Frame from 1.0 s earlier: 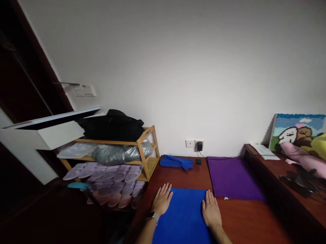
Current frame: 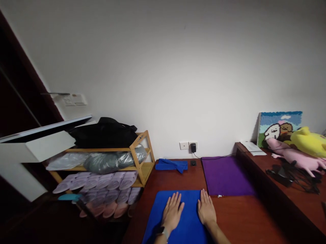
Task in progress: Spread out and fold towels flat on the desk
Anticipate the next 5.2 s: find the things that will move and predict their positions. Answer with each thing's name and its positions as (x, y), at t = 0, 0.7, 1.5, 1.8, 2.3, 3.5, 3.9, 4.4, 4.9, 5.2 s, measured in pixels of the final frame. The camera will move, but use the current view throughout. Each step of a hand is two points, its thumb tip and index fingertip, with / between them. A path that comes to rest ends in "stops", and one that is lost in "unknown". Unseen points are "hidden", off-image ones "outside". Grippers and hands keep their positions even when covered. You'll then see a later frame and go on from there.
blue square towel with white tag: (178, 218) (175, 228) (178, 227) (178, 229) (175, 228) (179, 231) (176, 230) (178, 229) (177, 224) (178, 223)
left hand: (182, 205)/(181, 194) (199, 223)/(198, 207) (165, 226)/(162, 211) (166, 228)/(164, 214) outside/(203, 227) outside/(171, 236) outside/(205, 235) (167, 241)/(164, 222) (171, 231)/(168, 213) (198, 207)/(197, 194)
right hand: (199, 200)/(202, 191) (202, 220)/(204, 206) (202, 219)/(204, 206) (203, 230)/(204, 214) outside/(205, 230) outside/(207, 243) outside/(205, 243) (200, 230)/(204, 215) (198, 202)/(202, 192) (199, 204)/(200, 194)

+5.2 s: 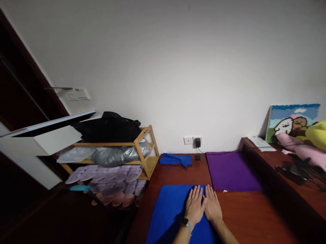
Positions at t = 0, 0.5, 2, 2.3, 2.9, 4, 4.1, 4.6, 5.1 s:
blue square towel with white tag: (183, 215) (185, 217) (185, 221) (182, 222) (184, 222) (182, 222) (182, 223) (182, 222) (184, 225)
left hand: (203, 200)/(202, 188) (171, 191)/(168, 183) (170, 208)/(168, 196) (201, 231)/(201, 212) (160, 233)/(157, 216) outside/(176, 238) outside/(172, 239) outside outside
right hand: (203, 198)/(205, 188) (203, 196)/(207, 187) (206, 210)/(209, 198) (206, 225)/(208, 210) (206, 224)/(209, 209) outside/(211, 230) outside/(211, 230) outside outside

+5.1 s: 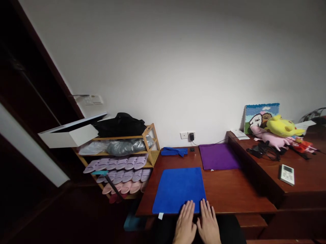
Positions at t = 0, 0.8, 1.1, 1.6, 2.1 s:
left hand: (189, 223)/(194, 204) (168, 225)/(172, 201) (190, 209)/(195, 191) (199, 197)/(198, 186) (171, 192)/(167, 185)
right hand: (200, 218)/(200, 203) (204, 220)/(201, 202) (199, 194)/(199, 183) (197, 193)/(197, 185) (197, 191)/(199, 183)

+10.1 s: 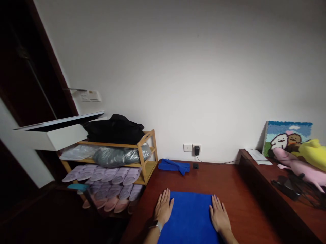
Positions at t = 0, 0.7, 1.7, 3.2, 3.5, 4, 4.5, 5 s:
blue square towel with white tag: (190, 222) (191, 221) (190, 221) (190, 221) (192, 223) (189, 224) (189, 226) (190, 230)
left hand: (173, 199)/(171, 189) (201, 203)/(199, 193) (214, 209)/(214, 197) (211, 216)/(211, 203) (182, 211)/(178, 199) (174, 209)/(171, 197) (214, 229)/(212, 213) (171, 223)/(167, 208)
right hand: (210, 206)/(212, 197) (210, 207)/(213, 197) (211, 211)/(211, 199) (212, 214)/(214, 203) (211, 214)/(215, 203) (212, 223)/(215, 210) stops

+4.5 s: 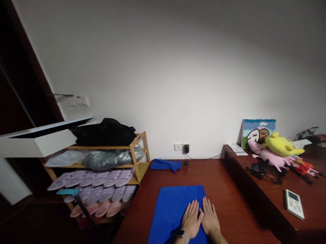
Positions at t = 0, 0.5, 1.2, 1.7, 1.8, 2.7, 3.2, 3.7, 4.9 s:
left hand: (201, 213)/(200, 201) (164, 214)/(160, 203) (205, 229)/(203, 212) (170, 224)/(164, 211) (166, 223)/(159, 211) (163, 225)/(159, 211) (170, 212)/(166, 200) (197, 195)/(195, 187) (197, 197)/(195, 185)
right hand: (200, 210)/(203, 200) (200, 209)/(204, 200) (204, 226)/(204, 212) (203, 222)/(206, 210) (203, 222)/(206, 210) (200, 194)/(202, 187) (198, 194)/(201, 186) (199, 196)/(200, 188) (198, 198)/(199, 189)

